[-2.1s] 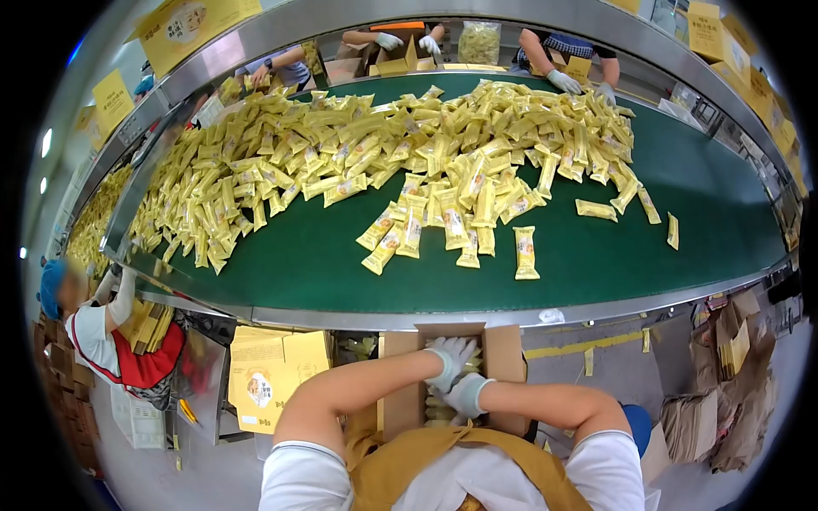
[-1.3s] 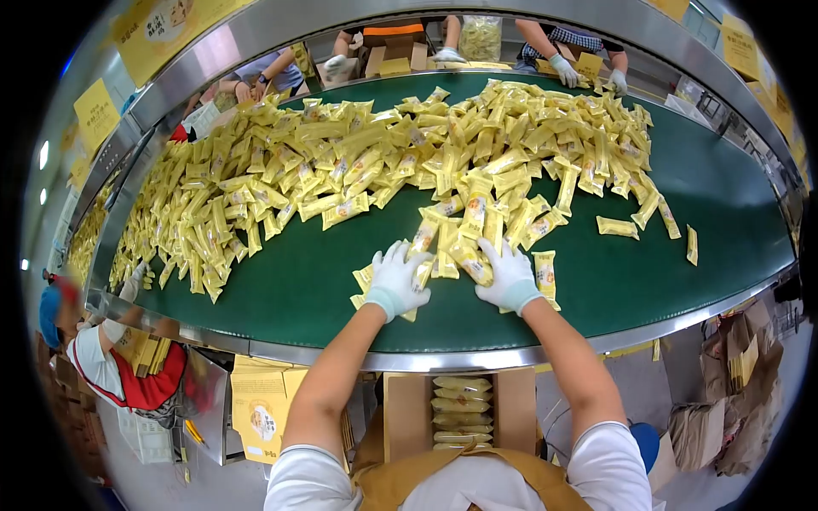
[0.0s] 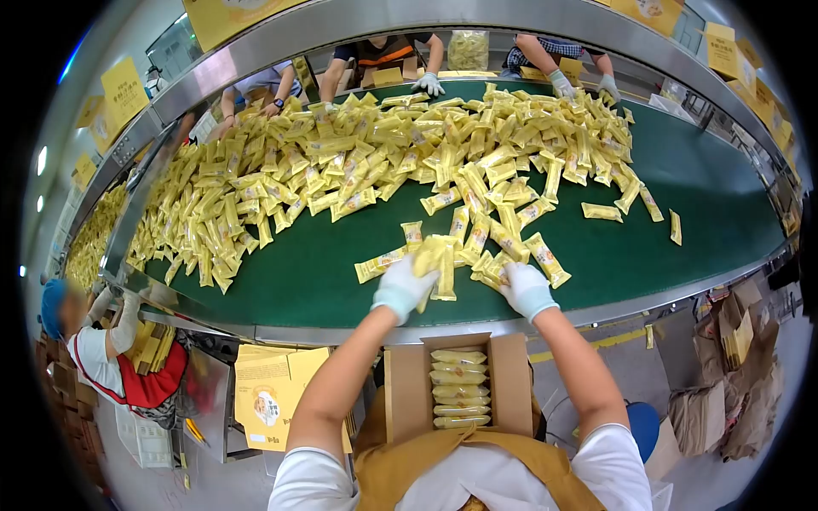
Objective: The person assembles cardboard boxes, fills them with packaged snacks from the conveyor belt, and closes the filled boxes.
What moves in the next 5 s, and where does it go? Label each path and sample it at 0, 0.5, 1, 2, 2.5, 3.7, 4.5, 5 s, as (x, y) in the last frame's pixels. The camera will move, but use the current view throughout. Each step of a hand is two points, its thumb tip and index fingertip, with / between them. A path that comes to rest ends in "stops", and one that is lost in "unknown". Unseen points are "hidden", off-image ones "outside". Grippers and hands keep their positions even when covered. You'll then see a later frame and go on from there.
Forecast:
handful of yellow snack packets: (429, 258) (419, 272) (418, 295) (402, 283) (395, 283) (444, 368) (428, 366) (428, 366)
handful of yellow snack packets: (496, 272) (518, 257) (497, 286) (497, 281) (497, 287) (431, 416) stops
left hand: (438, 278)/(418, 265) (405, 288)/(407, 267) (420, 320)/(408, 274) (398, 313)/(393, 267) (400, 309)/(373, 255) (440, 379)/(452, 344) (460, 275)/(458, 242) (344, 296)/(336, 274)
right hand: (500, 289)/(506, 275) (523, 271)/(525, 264) (497, 307)/(514, 267) (493, 308)/(502, 267) (488, 315)/(504, 282) (413, 414)/(419, 405) (471, 239)/(485, 217) (509, 292)/(514, 265)

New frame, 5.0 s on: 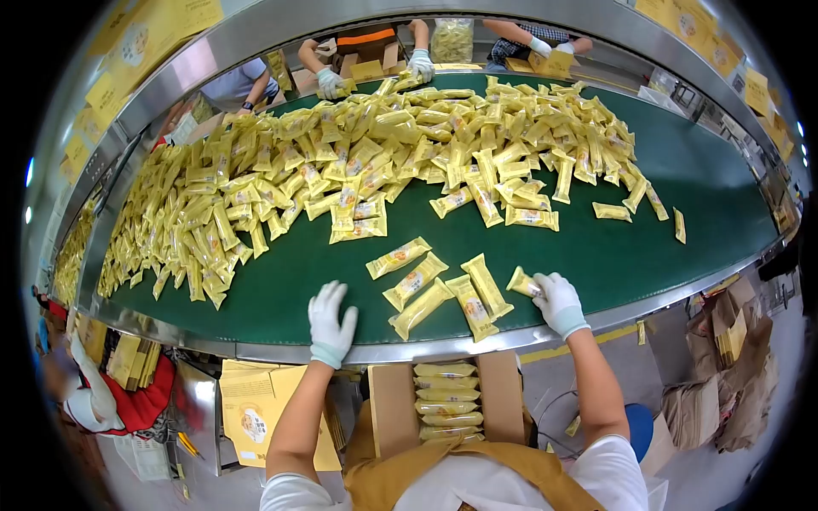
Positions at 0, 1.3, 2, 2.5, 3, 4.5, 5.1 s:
open cardboard snack box: (446, 404) (446, 404) (446, 404) (446, 404) (446, 404) (443, 335) (156, 44)
handful of yellow snack packets: (524, 284) (476, 285) (451, 312) (467, 301) (414, 435) (408, 378) hidden
left hand: (356, 313)/(346, 289) (335, 313)/(327, 305) (330, 313)/(324, 307) (326, 313)/(323, 309) unknown
right hand: (529, 300)/(534, 272) (477, 313)/(488, 264) (464, 340)/(454, 296) (467, 339)/(481, 267) (425, 445)/(404, 403) (478, 322)/(484, 316) outside

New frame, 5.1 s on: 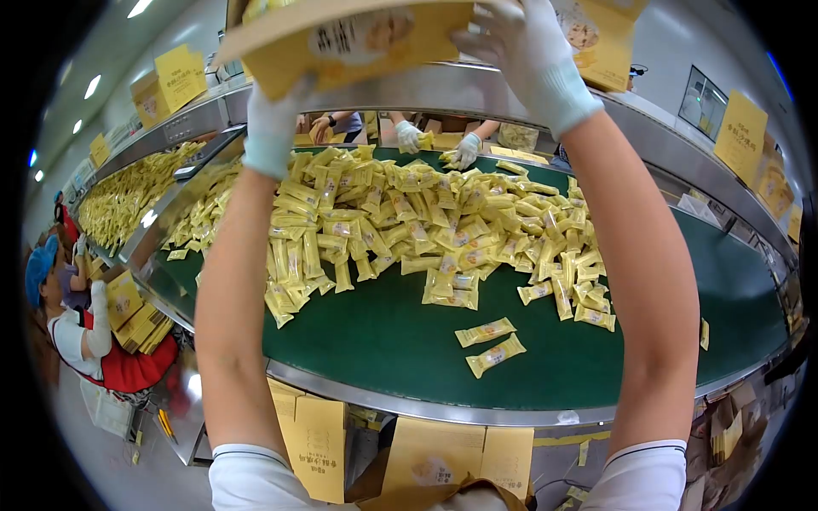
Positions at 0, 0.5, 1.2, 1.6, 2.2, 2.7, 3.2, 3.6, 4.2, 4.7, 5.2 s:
stack of flat yellow cartons: (297, 441) (297, 441) (297, 441) (297, 441) (281, 434) (287, 450) (348, 372) (407, 376) (437, 466) stops
left hand: (309, 80)/(298, 64) (310, 59)/(302, 46) (420, 442)/(382, 423) (269, 419)/(254, 409) (234, 395)/(224, 400) (216, 399)/(221, 413) (229, 375)/(233, 354) (303, 376)/(307, 340) (365, 426)/(373, 420) (373, 421)/(370, 415) (379, 418)/(370, 417)
right hand: outside (415, 69)/(434, 48) (516, 436)/(527, 431) (413, 474)/(412, 462) (319, 442)/(322, 445) (317, 450)/(315, 442) (430, 420)/(439, 376) (486, 409)/(495, 374) (514, 454)/(507, 440) (511, 441)/(494, 439) (506, 430)/(503, 438)

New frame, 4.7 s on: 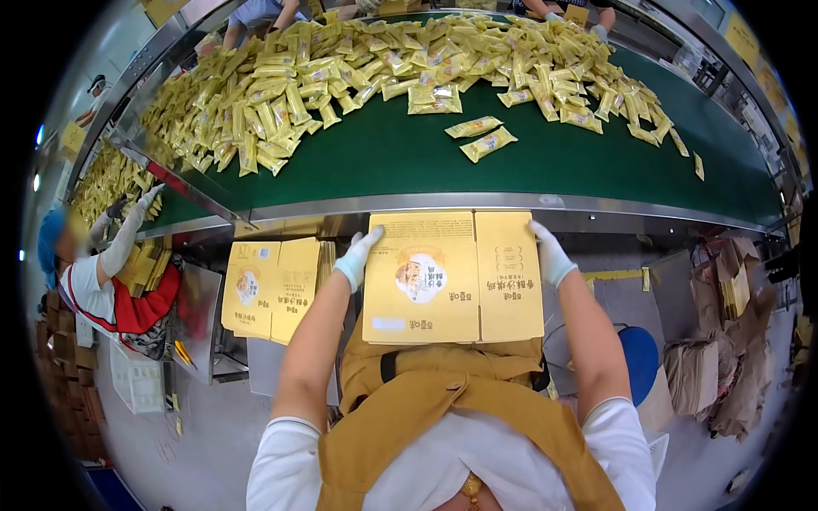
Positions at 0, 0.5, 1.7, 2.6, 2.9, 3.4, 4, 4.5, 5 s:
stack of flat yellow cartons: (452, 277) (452, 278) (433, 268) stops
single yellow carton: hidden (452, 278) (625, 220) (551, 93) (548, 86) (425, 84) (411, 92) (461, 184) (460, 230)
heap of yellow snack packets: hidden (549, 92) (549, 92) (537, 77) (508, 80) (383, 116) (365, 117) (372, 127) (372, 127)
left hand: (381, 226)/(378, 233) (387, 229)/(380, 240) (450, 209)/(459, 183) (478, 186)/(485, 158) (507, 174)/(518, 149) (432, 169)/(421, 137) (408, 166)/(383, 130) (344, 197)/(320, 138) (316, 283)/(401, 278)
right hand: (526, 224)/(508, 232) (518, 221)/(517, 242) (664, 251)/(658, 245) (559, 99)/(562, 93) (551, 111)/(554, 106) (446, 137)/(448, 131) (425, 169)/(427, 133) (535, 218)/(542, 183) (580, 194)/(581, 183)

